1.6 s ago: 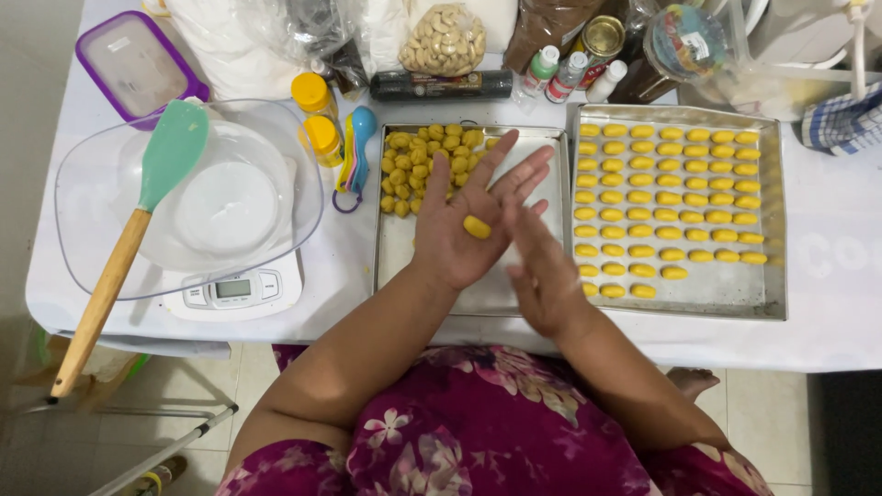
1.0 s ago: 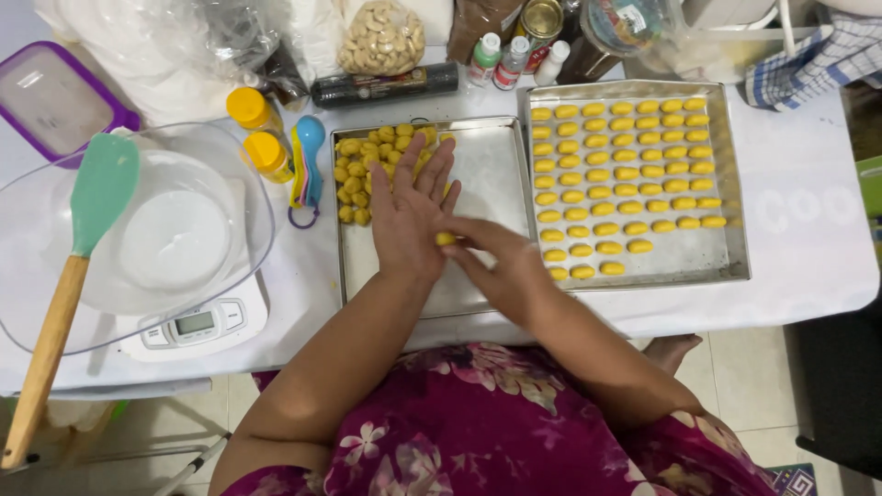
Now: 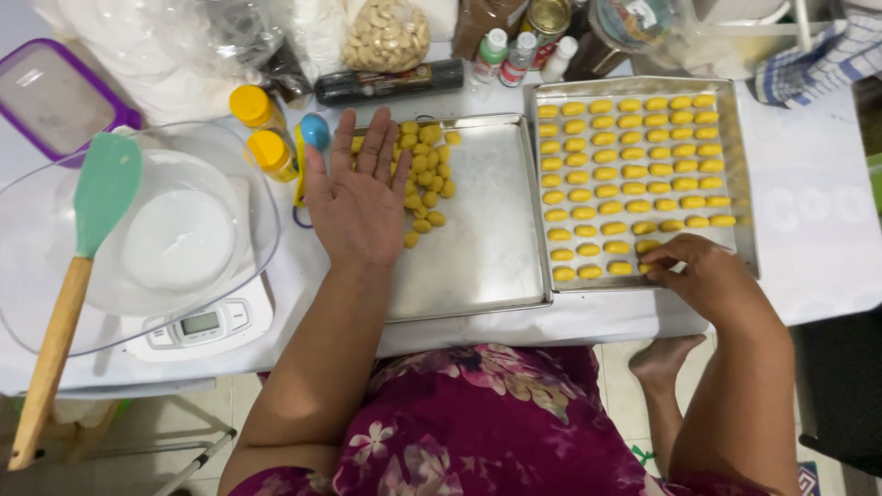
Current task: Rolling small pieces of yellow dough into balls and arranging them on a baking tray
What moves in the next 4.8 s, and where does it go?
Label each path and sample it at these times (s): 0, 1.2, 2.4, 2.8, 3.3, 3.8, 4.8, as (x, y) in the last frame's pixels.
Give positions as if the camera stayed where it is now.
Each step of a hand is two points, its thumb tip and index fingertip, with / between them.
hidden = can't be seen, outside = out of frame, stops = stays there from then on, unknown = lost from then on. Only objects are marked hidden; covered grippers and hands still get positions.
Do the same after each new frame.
left hand: (308, 149)/(351, 115) (301, 137)/(342, 107) (373, 139)/(454, 109) (371, 128)/(449, 104) (362, 154)/(438, 99) (401, 184)/(453, 120) (378, 137)/(465, 115)
right hand: (655, 277)/(643, 261) (441, 222)/(429, 207) (394, 262)/(366, 160) (394, 254)/(369, 153) (390, 290)/(353, 184) (390, 259)/(358, 156) (399, 251)/(363, 138)

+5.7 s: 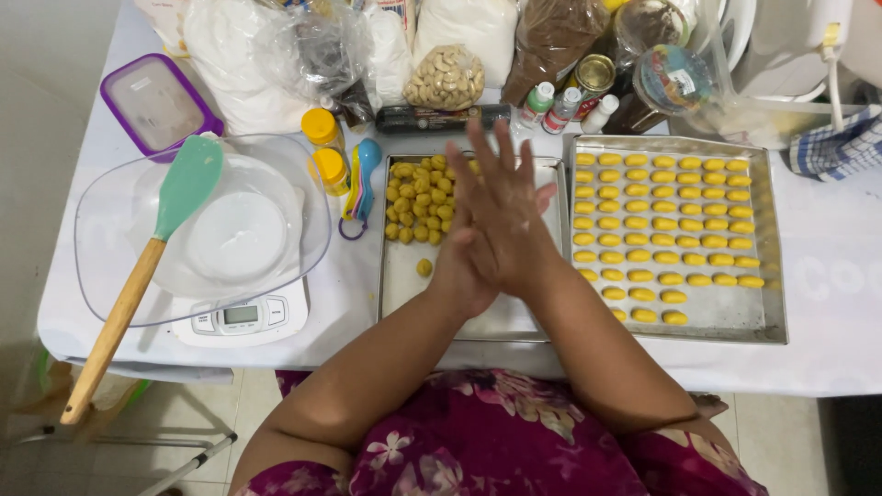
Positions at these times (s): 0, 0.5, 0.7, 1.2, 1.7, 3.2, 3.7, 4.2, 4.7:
yellow dough piece: hidden (449, 223) (464, 207) hidden hidden (627, 242) (717, 297) (707, 298) (702, 296)
left hand: (445, 188)/(514, 159) (405, 154)/(477, 124) (407, 153)/(482, 126) (407, 154)/(484, 127) (413, 156)/(489, 131) (402, 170)/(442, 144) (398, 167)/(432, 141) (385, 163)/(414, 137) (366, 157)/(396, 128)
right hand: (451, 246)/(441, 151) (475, 263)/(458, 202) (472, 253)/(458, 202) (453, 284)/(442, 236) (465, 277)/(461, 216) (617, 254)/(620, 231) (723, 307)/(720, 287) (717, 303)/(710, 285) (494, 255)/(481, 247)

